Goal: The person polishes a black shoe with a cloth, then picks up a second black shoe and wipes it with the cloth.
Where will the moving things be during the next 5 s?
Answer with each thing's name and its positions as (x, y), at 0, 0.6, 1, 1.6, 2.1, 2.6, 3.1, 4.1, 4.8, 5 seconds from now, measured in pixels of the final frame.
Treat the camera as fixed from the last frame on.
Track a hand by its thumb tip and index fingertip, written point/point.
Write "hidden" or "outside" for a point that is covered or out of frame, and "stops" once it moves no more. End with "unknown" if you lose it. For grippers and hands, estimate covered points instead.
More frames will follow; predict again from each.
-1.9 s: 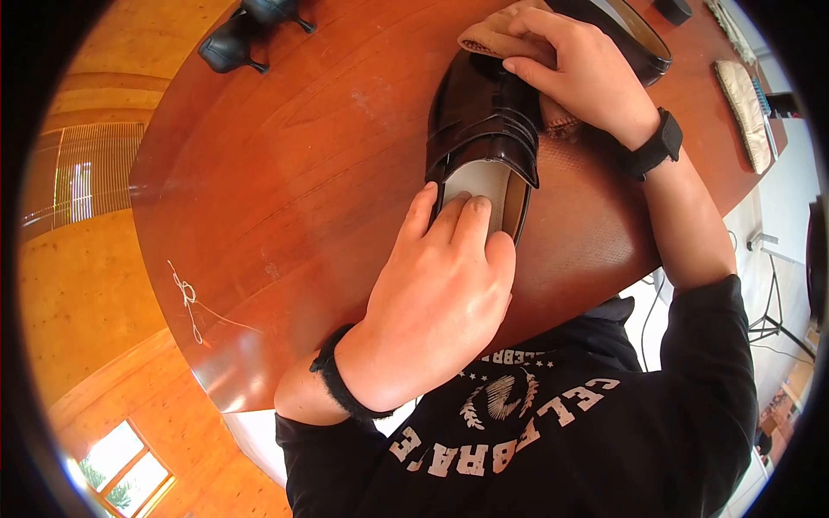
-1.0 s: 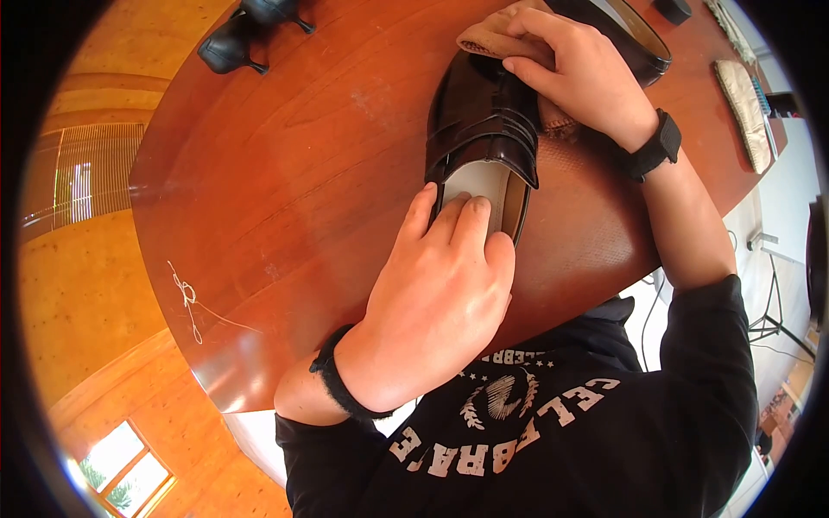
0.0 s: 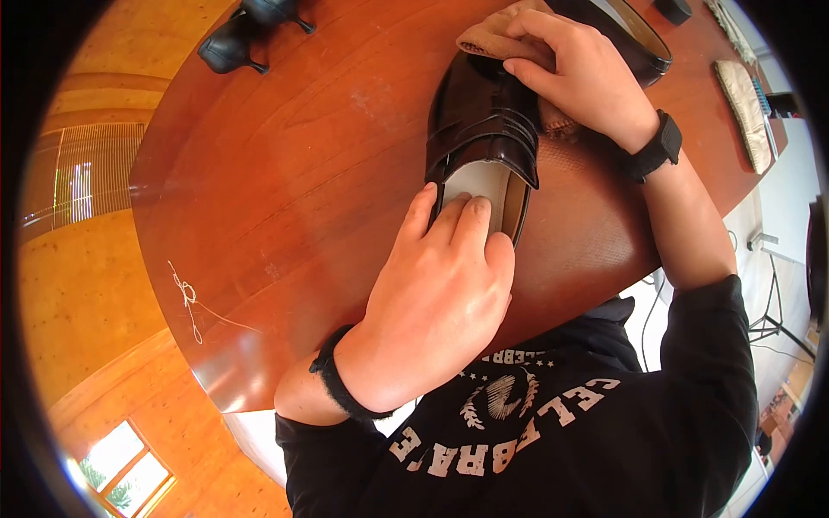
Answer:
glossy black loafer: (482, 150) (483, 149) (484, 148) (484, 150) (482, 148) (483, 148) (482, 149) (471, 109) stops
tan polishing cloth: (506, 43) (504, 39) (510, 32) (483, 57) (480, 57) (479, 54) (478, 58) (493, 43) (499, 34) (496, 34)
left hand: (485, 296)/(482, 262) (484, 295)/(482, 260) (486, 296)/(484, 261) (484, 295)/(484, 261) (485, 297)/(482, 261) (484, 296)/(481, 260) (484, 295)/(483, 262) (484, 250)/(478, 216) unknown
right hand: (513, 63)/(512, 32) (510, 61)/(514, 32) (516, 50)/(517, 30) (508, 82)/(498, 57) (506, 83)/(497, 60) (505, 79)/(494, 54) (503, 81)/(493, 59) (508, 58)/(499, 33) (511, 53)/(501, 25) (509, 52)/(498, 23)

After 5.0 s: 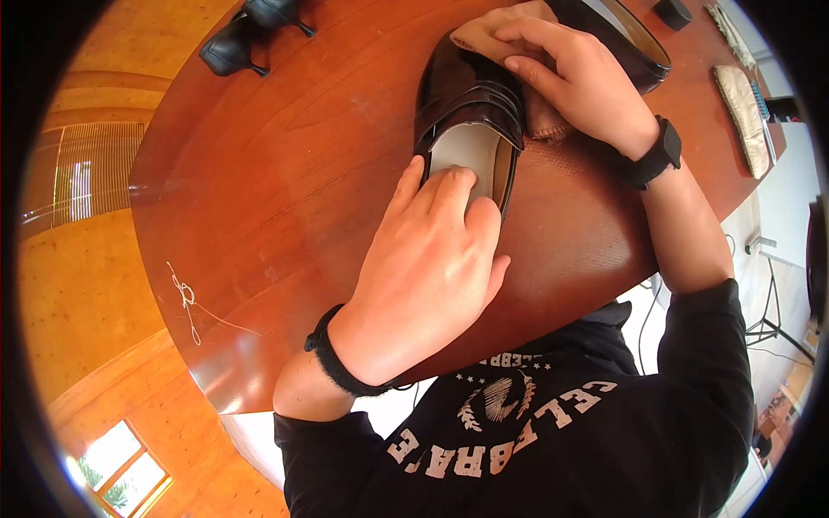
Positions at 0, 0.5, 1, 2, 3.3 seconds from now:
tan polishing cloth: (496, 41) (466, 77) (496, 43) (485, 48) (486, 51)
right hand: (509, 59)/(498, 30) (506, 112)/(474, 89) (513, 62)/(500, 31) (504, 65)/(490, 36) (508, 69)/(493, 42)

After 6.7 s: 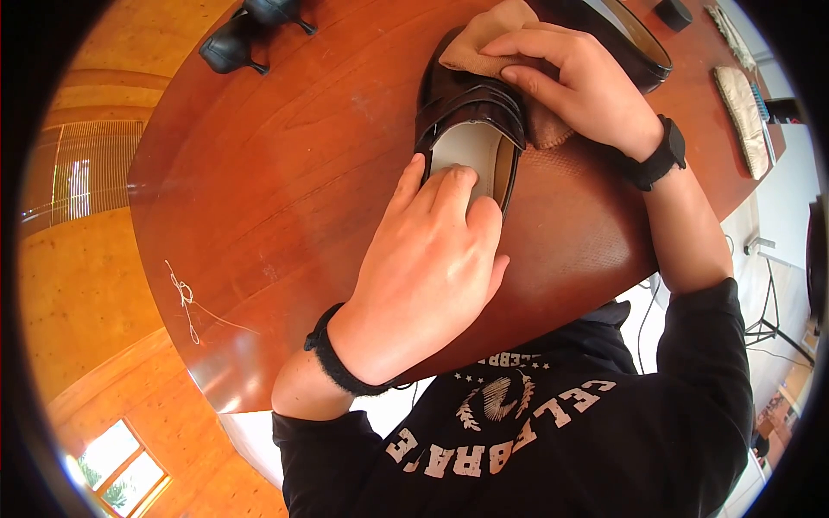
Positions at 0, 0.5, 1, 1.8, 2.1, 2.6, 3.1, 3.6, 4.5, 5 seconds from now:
glossy black loafer: (470, 115) hidden hidden (435, 130) (392, 179) (404, 217) (434, 250) (426, 247) (438, 147) (449, 142)
tan polishing cloth: (486, 49) (499, 40) (484, 47) (483, 49) (477, 78) (472, 89) (342, 188) (354, 130) (495, 60) (483, 57)
right hand: (508, 69)/(488, 44) (521, 57)/(509, 36) (509, 68)/(489, 41) (513, 64)/(489, 47) (503, 90)/(481, 72) (488, 92)/(465, 72) (392, 215)/(353, 213) (401, 165)/(370, 147) (513, 98)/(494, 66) (524, 95)/(483, 52)

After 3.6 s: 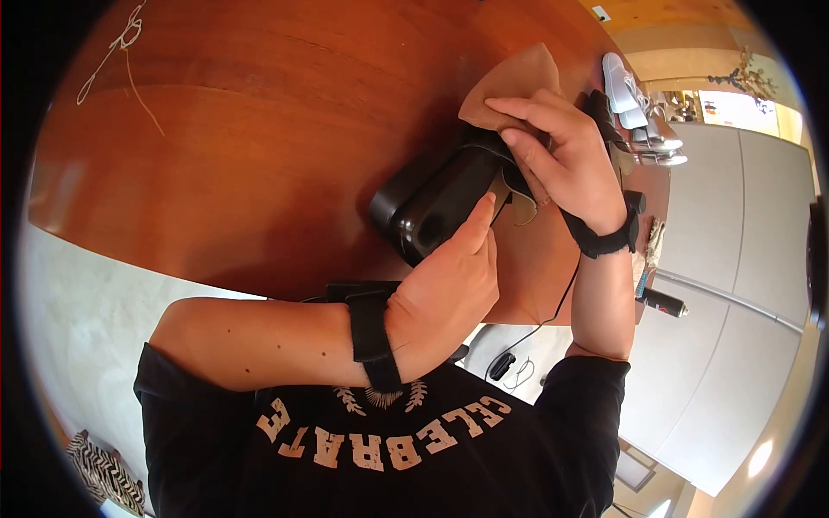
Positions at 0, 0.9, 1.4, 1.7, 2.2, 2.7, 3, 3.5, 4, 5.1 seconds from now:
glossy black loafer: (453, 194) (523, 150) (519, 152) (516, 153) (519, 153) (524, 152) (521, 151) (517, 152) (501, 153) (522, 152)
tan polishing cloth: (512, 93) (565, 142) (563, 135) (571, 137) (569, 141) (571, 145) (561, 135) (561, 147) (560, 154) (561, 140)
left hand: (453, 265)/(443, 247) (474, 233)/(490, 224) (470, 248)/(503, 219) (468, 248)/(501, 220) (467, 244)/(500, 220) stops
right hand: (510, 138)/(502, 109) (552, 166)/(561, 143) (554, 169)/(571, 135) (569, 169)/(576, 135) (566, 174)/(572, 140) (559, 169)/(572, 137) (556, 178)/(558, 137) (560, 190)/(562, 156) (563, 204)/(558, 166) (553, 172)/(566, 134)

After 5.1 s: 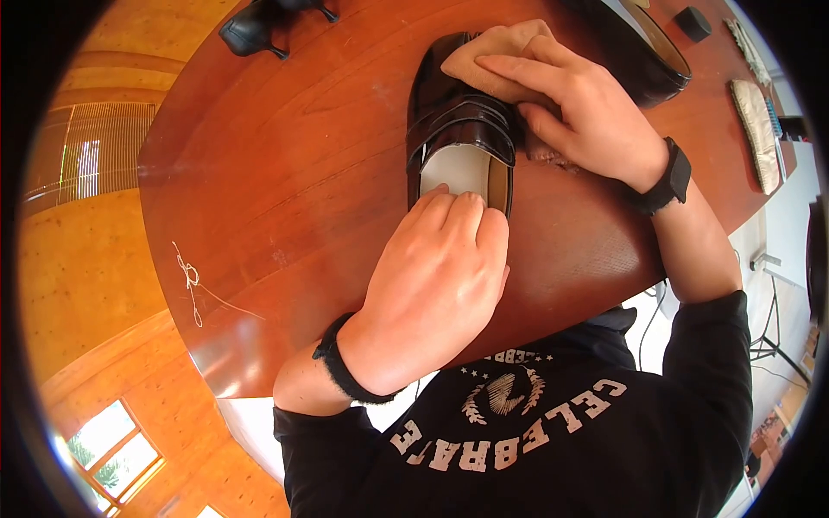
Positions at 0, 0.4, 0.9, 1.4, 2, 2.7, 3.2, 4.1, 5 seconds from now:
glossy black loafer: (461, 135) (461, 134) (461, 135) (462, 135) (461, 135) (461, 135) (461, 136) (461, 136) (492, 142)
tan polishing cloth: (499, 65) (512, 54) (492, 61) (500, 58) (518, 47) (517, 47) (516, 48) (508, 55) (512, 47)
right hand: (534, 102)/(491, 56) (537, 97)/(500, 39) (546, 106)/(484, 57) (548, 97)/(489, 51) (550, 89)/(507, 38) (549, 90)/(511, 42) (549, 90)/(503, 36) (541, 101)/(496, 41) (553, 87)/(511, 52)

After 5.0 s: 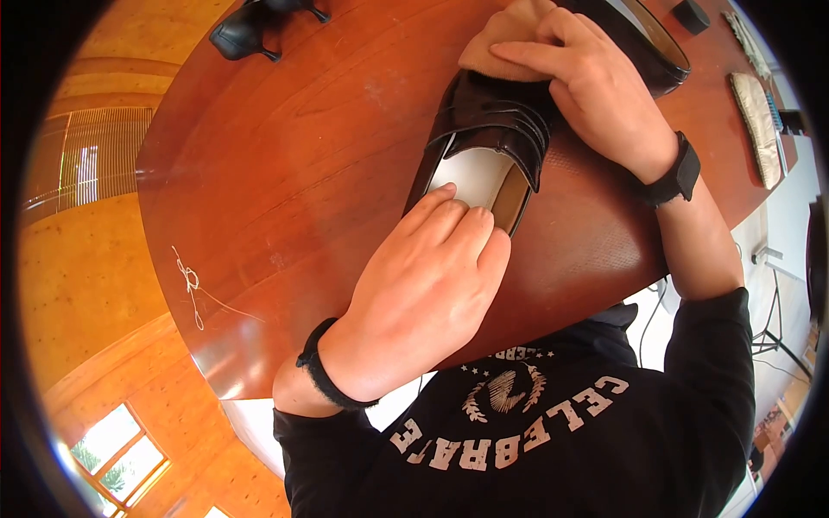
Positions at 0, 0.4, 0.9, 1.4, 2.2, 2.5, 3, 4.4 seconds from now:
tan polishing cloth: (505, 43) (506, 38) (495, 44) (518, 33) (523, 31) (491, 55) (496, 49) (521, 30)
right hand: (548, 83)/(504, 48) (551, 76)/(508, 38) (537, 69)/(507, 44) (556, 70)/(516, 29) (569, 60)/(508, 24) (550, 94)/(504, 68) (558, 83)/(507, 54) (565, 60)/(506, 23)

